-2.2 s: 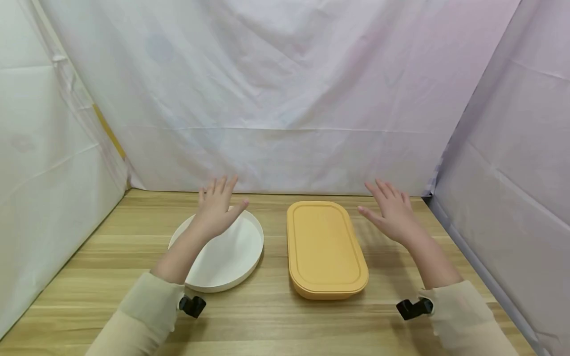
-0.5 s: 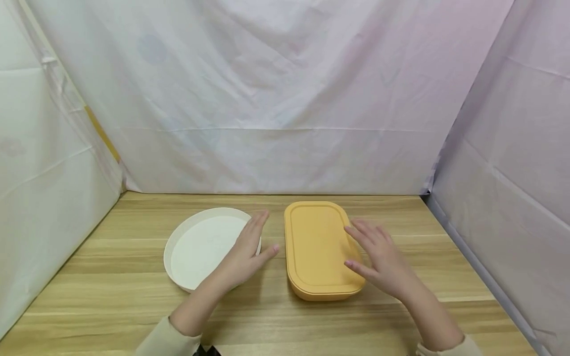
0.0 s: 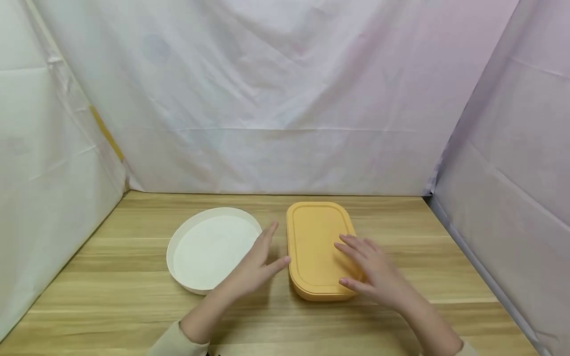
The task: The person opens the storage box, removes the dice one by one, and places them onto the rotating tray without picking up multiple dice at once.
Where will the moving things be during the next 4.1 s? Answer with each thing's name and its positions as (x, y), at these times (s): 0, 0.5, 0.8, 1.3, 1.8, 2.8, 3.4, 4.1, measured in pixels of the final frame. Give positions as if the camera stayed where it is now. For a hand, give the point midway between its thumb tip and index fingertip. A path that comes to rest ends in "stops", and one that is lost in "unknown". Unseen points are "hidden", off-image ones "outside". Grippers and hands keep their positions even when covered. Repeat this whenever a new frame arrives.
left hand: (283, 240) (288, 248) (289, 252) (295, 263) stops
right hand: (338, 265) (335, 278) (334, 284) (333, 286) (333, 288) (333, 291) stops

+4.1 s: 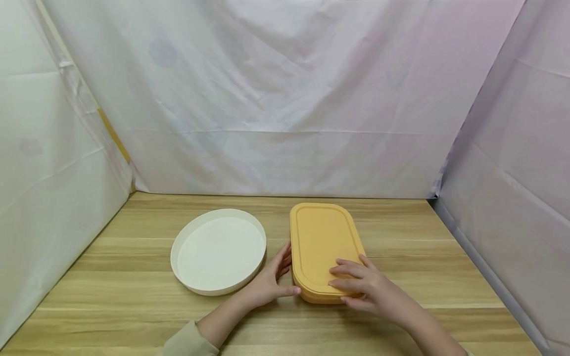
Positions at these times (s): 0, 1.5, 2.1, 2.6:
yellow box lid: (328, 246) (337, 233) (343, 229) (351, 224)
right hand: (336, 295) (349, 278) (363, 267) (376, 261)

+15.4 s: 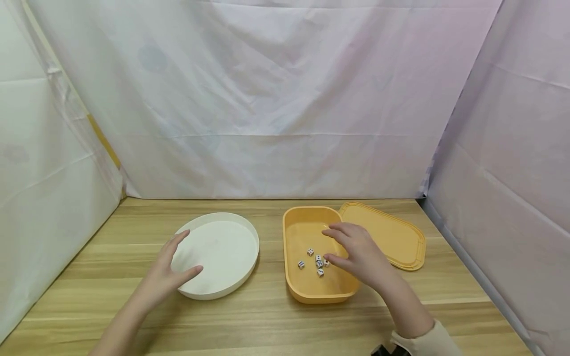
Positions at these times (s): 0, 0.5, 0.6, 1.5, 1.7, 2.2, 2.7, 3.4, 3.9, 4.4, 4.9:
left hand: (194, 250) (179, 247) (175, 247) (166, 251) (168, 253) (169, 256) (167, 260) stops
right hand: (325, 248) (316, 253) (314, 255) (300, 260) (300, 263) (301, 268) (302, 271) (303, 273) (304, 273) (305, 270) (306, 266)

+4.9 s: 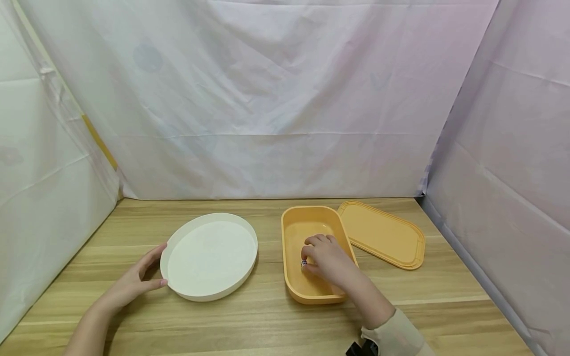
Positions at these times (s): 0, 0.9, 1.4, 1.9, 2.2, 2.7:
small white die: (304, 263) (298, 256) (289, 254) (272, 253) (262, 253) (244, 254)
right hand: (305, 267) (299, 261) (289, 258) (273, 258) (262, 257) (244, 258)

